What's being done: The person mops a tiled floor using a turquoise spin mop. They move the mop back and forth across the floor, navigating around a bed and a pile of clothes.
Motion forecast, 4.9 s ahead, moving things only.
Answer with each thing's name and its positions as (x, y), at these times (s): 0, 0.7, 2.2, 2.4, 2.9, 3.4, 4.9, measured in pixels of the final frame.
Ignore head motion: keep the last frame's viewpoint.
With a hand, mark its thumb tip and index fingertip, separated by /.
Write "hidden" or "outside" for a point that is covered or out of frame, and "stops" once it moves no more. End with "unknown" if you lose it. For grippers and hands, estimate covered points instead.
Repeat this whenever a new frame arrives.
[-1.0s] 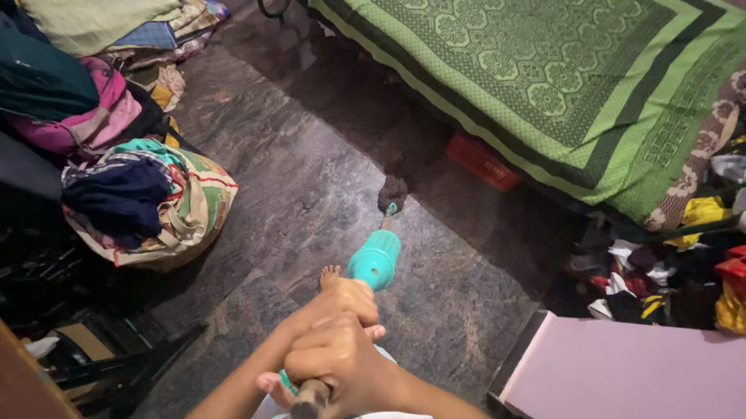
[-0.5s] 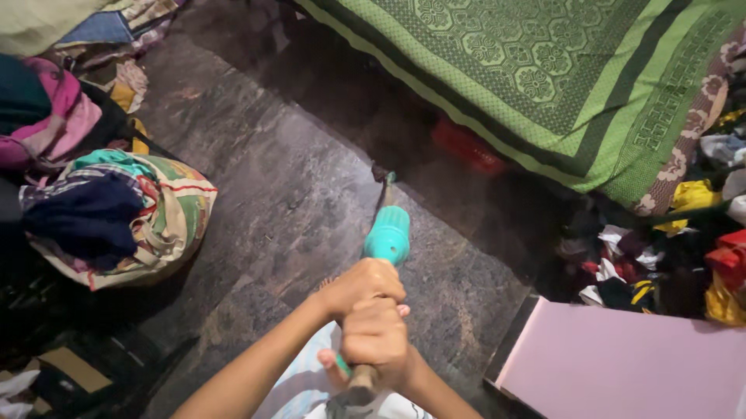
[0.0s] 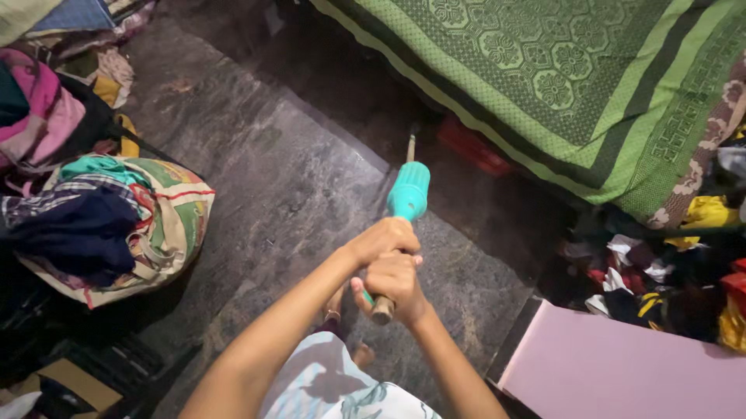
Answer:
turquoise spin mop: (409, 192) (474, 375) (345, 264) (300, 236) (389, 330) outside (238, 232)
left hand: (417, 260)/(399, 252) outside (426, 289)/(412, 288) (379, 262)/(367, 266) (476, 339)/(459, 344) outside (322, 237)/(317, 236)
right hand: (354, 279)/(380, 293) outside (417, 356)/(432, 353) (355, 332)/(375, 323) outside outside (310, 277)/(331, 278)

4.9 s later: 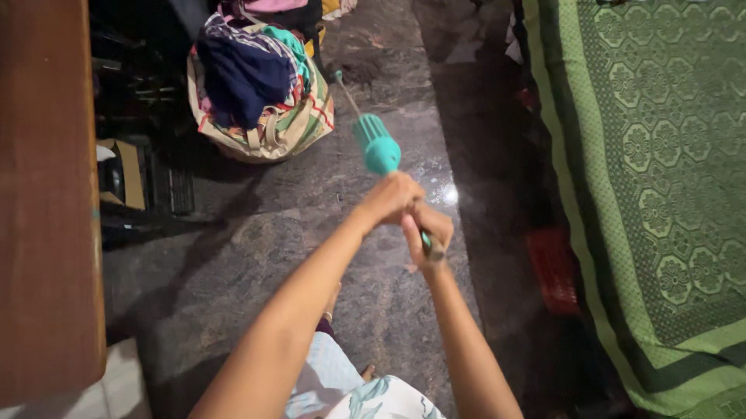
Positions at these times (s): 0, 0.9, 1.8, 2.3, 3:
turquoise spin mop: (377, 144) outside (405, 294) (454, 370) outside
left hand: (414, 206)/(411, 202) outside (488, 354)/(476, 343) (532, 401)/(517, 388) outside
right hand: (406, 214)/(416, 229) outside (523, 414)/(518, 416) outside outside

